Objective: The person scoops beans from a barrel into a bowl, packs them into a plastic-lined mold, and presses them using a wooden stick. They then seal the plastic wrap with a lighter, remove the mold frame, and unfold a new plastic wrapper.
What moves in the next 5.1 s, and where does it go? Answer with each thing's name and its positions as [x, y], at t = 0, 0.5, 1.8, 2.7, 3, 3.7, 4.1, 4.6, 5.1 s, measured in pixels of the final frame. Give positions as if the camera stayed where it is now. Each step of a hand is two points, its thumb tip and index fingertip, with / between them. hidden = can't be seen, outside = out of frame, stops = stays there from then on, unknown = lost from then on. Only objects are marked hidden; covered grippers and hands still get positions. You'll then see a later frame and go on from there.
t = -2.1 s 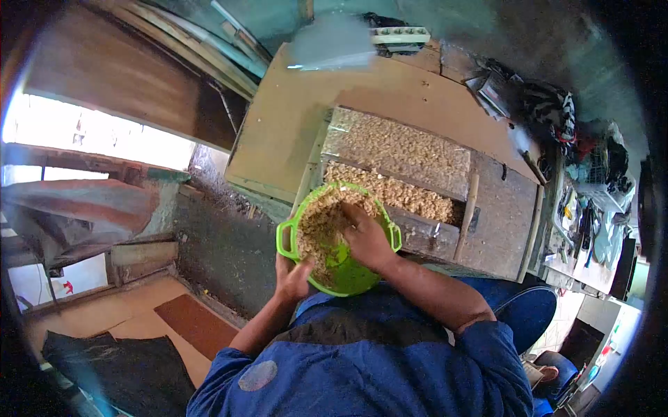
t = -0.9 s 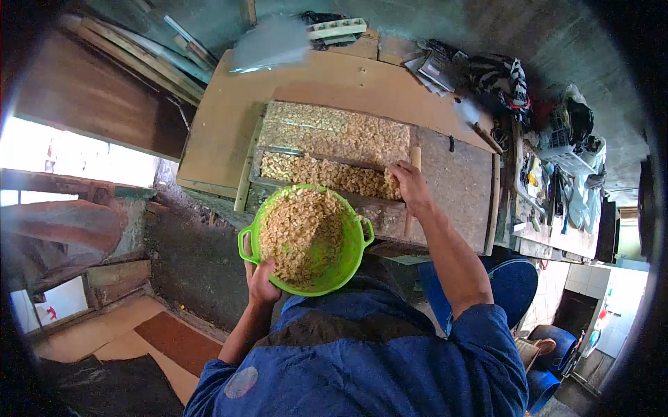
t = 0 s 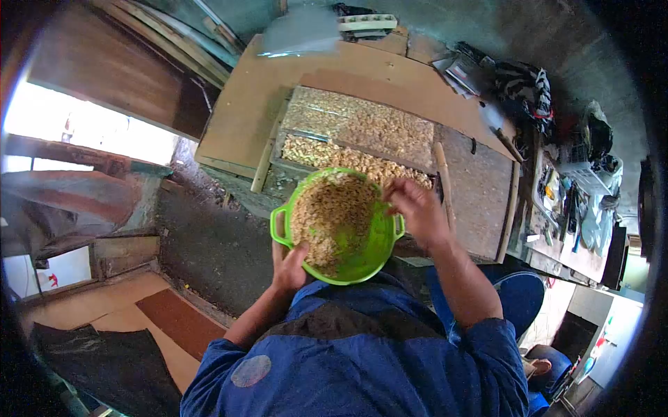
green plastic colander bowl of beans: [338, 225] [351, 234] [333, 235] [343, 232] [346, 233] [345, 235] [342, 234] stops
left hand: [305, 244]/[287, 209] [320, 259]/[305, 216] [296, 251]/[282, 220] [311, 253]/[296, 216] [317, 252]/[296, 215] [309, 252]/[288, 216] stops
right hand: [391, 196]/[385, 189] [313, 233]/[305, 224] [397, 184]/[394, 172] [385, 209]/[381, 200] [336, 262]/[329, 246] [408, 175]/[407, 177] [419, 178]/[419, 173] [433, 181]/[430, 177] [430, 187]/[428, 180]

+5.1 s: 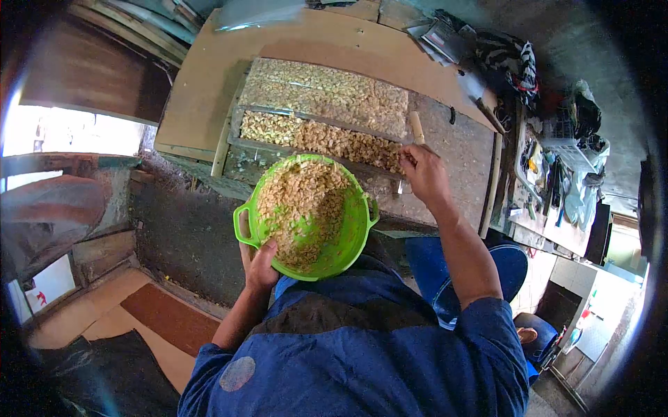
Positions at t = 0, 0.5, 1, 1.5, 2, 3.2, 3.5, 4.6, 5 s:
green plastic colander bowl of beans: [307, 217] [304, 216] [291, 215] [269, 215] [228, 214] [172, 116] stops
short wooden pressing stick: [419, 138] [419, 138] [419, 138] [419, 138] [419, 138] [419, 138] [419, 138] [424, 165] [378, 147]
left hand: [270, 242]/[252, 205] [266, 238]/[247, 209] [256, 244]/[239, 207] [232, 241]/[212, 216] [195, 246]/[177, 220] [149, 143]/[153, 132] [153, 141]/[154, 137] [248, 151]/[241, 124] [246, 149]/[238, 118]
right hand: [405, 160]/[404, 152] [410, 152]/[407, 143] [383, 138]/[376, 120] [353, 140]/[346, 131] [286, 161]/[278, 151] [438, 160]/[447, 152] [434, 171]/[436, 169] [427, 190]/[433, 184] [385, 175]/[390, 168]

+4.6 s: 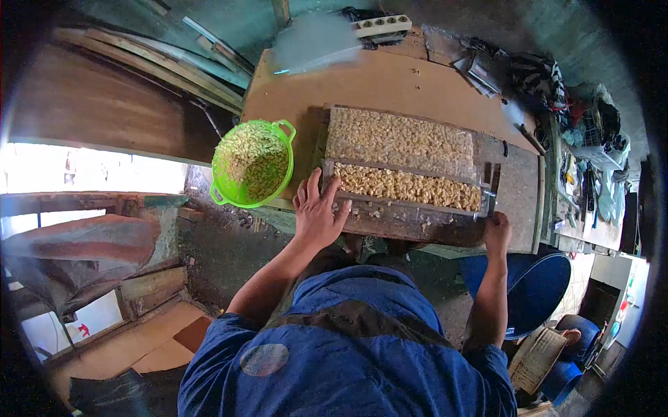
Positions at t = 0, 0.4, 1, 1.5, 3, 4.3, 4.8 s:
short wooden pressing stick: [493, 202] [481, 207] [355, 194] [352, 203] [396, 214] [437, 221] [458, 221]
left hand: [347, 204]/[336, 178] [344, 202]/[332, 172] [335, 202]/[320, 172] [332, 206]/[321, 176] [332, 211]/[323, 181] unknown
right hand: [490, 219]/[494, 212] [467, 218]/[470, 210] [360, 212]/[359, 210] [347, 220]/[351, 217] [386, 233]/[390, 228] [434, 239]/[435, 236] [454, 240]/[454, 237]

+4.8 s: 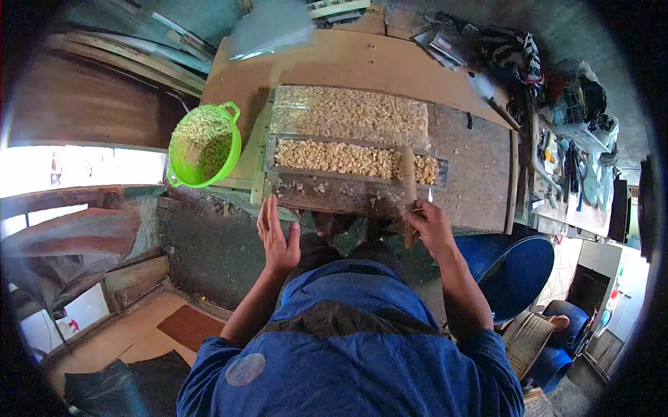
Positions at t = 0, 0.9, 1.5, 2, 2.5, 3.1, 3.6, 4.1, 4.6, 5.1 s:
short wooden pressing stick: [409, 195] [428, 197] [437, 204] [412, 213] [416, 220] [431, 227] [445, 213] [438, 200] [438, 229] [435, 225]
right hand: [407, 216]/[408, 213] [423, 216]/[423, 213] [434, 220]/[434, 218] [413, 234]/[413, 229] [415, 241]/[414, 237] [431, 246]/[430, 242] [442, 231]/[441, 226] [439, 215]/[437, 212] [446, 250]/[445, 243] [447, 243]/[447, 235]

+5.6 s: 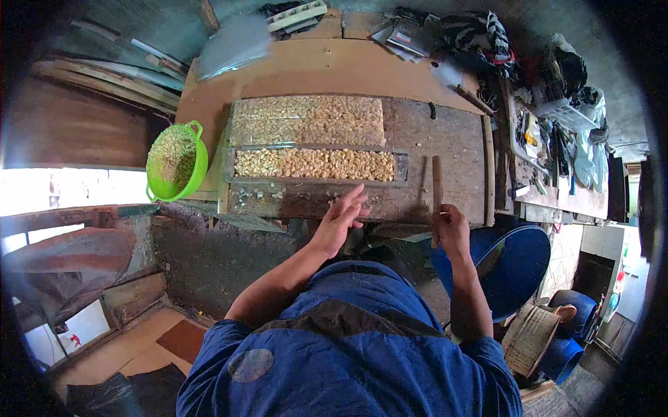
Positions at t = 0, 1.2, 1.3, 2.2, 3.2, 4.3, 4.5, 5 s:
left hand: [355, 202]/[360, 185] [334, 207]/[335, 195] [333, 206]/[333, 196] [325, 203]/[323, 198] [295, 219]/[291, 214] [241, 186]/[226, 164] [229, 185]/[213, 165] [224, 217]/[210, 194]
right hand: [436, 214]/[438, 209] [429, 194]/[430, 189] [429, 193]/[430, 190] [418, 172]/[419, 169] [380, 165]/[378, 154] [296, 182]/[296, 172] [279, 183]/[277, 172] [178, 163]/[176, 155]

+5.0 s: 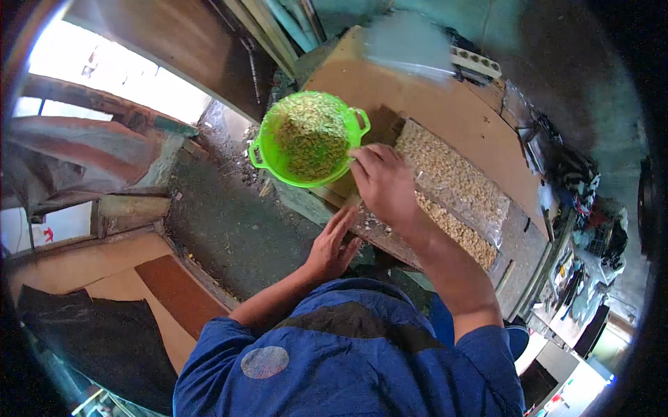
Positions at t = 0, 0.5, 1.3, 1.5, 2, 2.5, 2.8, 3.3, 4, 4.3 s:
left hand: [357, 240]/[354, 209] [328, 251]/[327, 228] [351, 241]/[355, 217] [372, 236]/[380, 207] [367, 233]/[370, 204] [381, 233]/[384, 199] [381, 231]/[387, 194] [400, 239]/[403, 202] [386, 254]/[393, 227] [390, 219]/[393, 189]
right hand: [354, 165]/[355, 154] [306, 159]/[306, 162] [343, 164]/[346, 157] [411, 195]/[412, 193] [395, 195]/[393, 187] [435, 220]/[431, 209] [441, 220]/[441, 213] [441, 223]/[441, 215] [392, 216]/[397, 198] [400, 225]/[405, 203]

